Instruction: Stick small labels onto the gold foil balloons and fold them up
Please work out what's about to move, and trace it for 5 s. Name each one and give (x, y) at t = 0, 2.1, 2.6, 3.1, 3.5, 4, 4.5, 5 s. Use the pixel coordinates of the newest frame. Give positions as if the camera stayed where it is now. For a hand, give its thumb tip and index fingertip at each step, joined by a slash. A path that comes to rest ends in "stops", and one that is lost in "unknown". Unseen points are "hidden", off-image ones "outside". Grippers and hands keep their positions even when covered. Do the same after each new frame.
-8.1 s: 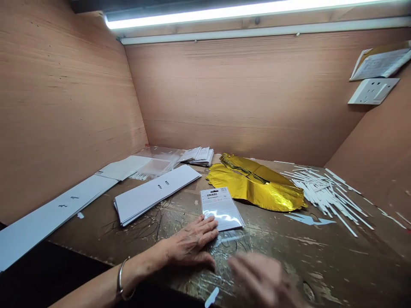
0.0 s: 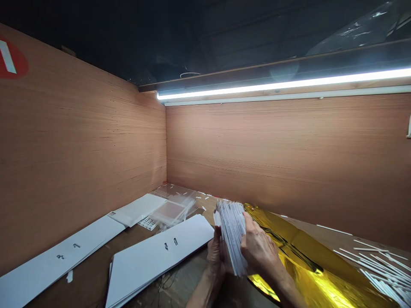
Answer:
stack of white balloon packets: (231, 235) (212, 224) (229, 231) (238, 244) (248, 261) (249, 262) (237, 250) (206, 226)
smaller stack of white balloon packets: hidden (304, 275) (304, 275) (304, 275) (301, 276) (308, 266) (236, 239) hidden
left hand: (219, 226)/(231, 223) (200, 221)/(212, 218) unknown
right hand: (248, 234)/(243, 216) (251, 242)/(245, 246) (237, 252)/(234, 241) (270, 274)/(267, 242) (313, 268)/(331, 289) (311, 260)/(320, 269) unknown

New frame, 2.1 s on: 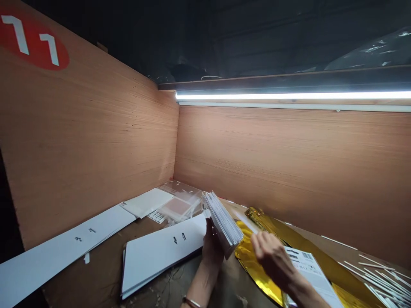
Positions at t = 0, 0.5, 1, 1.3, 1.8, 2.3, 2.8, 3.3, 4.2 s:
stack of white balloon packets: (223, 222) (240, 231) (247, 245) (256, 262) (256, 263) (248, 250) (216, 224) (213, 223) (271, 266)
smaller stack of white balloon packets: (311, 278) (311, 278) (311, 278) (306, 283) (316, 274) (246, 239) hidden hidden hidden
right hand: (263, 244)/(256, 247) (248, 251)/(244, 241) (280, 275)/(278, 245) (320, 276)/(337, 298) (320, 267)/(328, 277) unknown

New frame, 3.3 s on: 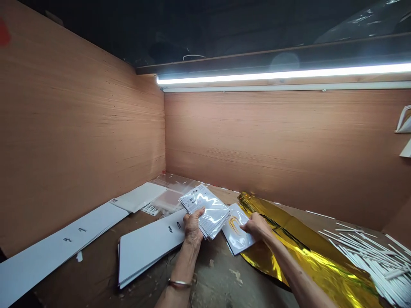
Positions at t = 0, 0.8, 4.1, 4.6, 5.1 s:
stack of white balloon packets: (205, 210) (259, 243) hidden hidden hidden
clear plastic bag: hidden hidden (180, 196) (196, 204) (228, 222)
left hand: (205, 208)/(201, 204) (248, 241)/(252, 226) (184, 185)/(183, 185) unknown
right hand: (245, 226)/(251, 223) (268, 247)/(266, 230) unknown

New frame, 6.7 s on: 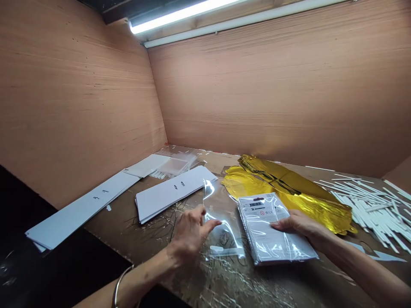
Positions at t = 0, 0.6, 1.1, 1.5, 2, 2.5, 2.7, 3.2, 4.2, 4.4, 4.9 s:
stack of white balloon packets: (274, 228) (283, 231) (309, 275) (294, 275) (290, 277) (281, 273) (280, 274) (285, 268) (259, 246) (258, 239) (253, 224)
clear plastic bag: (222, 218) (224, 216) (216, 219) (217, 221) (213, 206) (210, 206) (225, 207) (235, 183) (232, 183) (234, 176) (230, 156)
left hand: (225, 227)/(214, 226) (236, 235)/(239, 232) (243, 224)/(243, 231) (246, 231)/(245, 238) (244, 220)/(243, 223) (247, 214)/(243, 219) (247, 223)/(245, 225) (227, 218)/(231, 208) (221, 210)/(220, 210) (220, 208)/(219, 207) (217, 206)/(215, 207)
right hand: (273, 227)/(269, 222) (285, 229)/(276, 221) (322, 273)/(286, 242) (312, 274)/(267, 224) (303, 275)/(264, 233) (293, 271)/(257, 229) (290, 269)/(255, 222) (304, 272)/(260, 222) (277, 253)/(260, 210) (277, 243)/(264, 200) (267, 224)/(270, 188)

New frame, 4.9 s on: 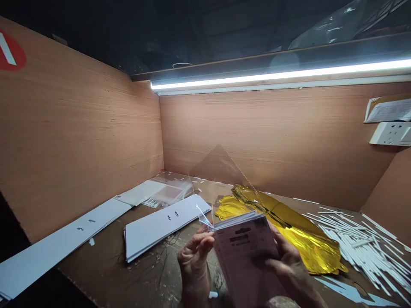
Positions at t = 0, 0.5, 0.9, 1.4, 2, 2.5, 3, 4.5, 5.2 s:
stack of white balloon packets: (247, 259) (245, 252) (244, 252) (243, 253) (242, 252) (240, 252) (240, 252) (240, 249) (242, 253)
clear plastic bag: (225, 188) (263, 183) (260, 181) (247, 190) (272, 183) (272, 182) (244, 182) (226, 177) (225, 180)
left hand: (213, 238)/(211, 238) (223, 238)/(210, 226) (234, 244)/(227, 225) (228, 249)/(228, 237) (211, 226)/(215, 222) (213, 215)/(217, 213) (210, 224)/(212, 224) (212, 238)/(220, 234) (224, 231)/(209, 212)
right hand: (260, 258)/(261, 220) (251, 259)/(254, 239) (254, 267)/(252, 242) (255, 268)/(251, 246) (253, 261)/(252, 243) (254, 263)/(251, 244) (254, 261)/(250, 243) (252, 256)/(250, 236) (255, 259)/(250, 239)

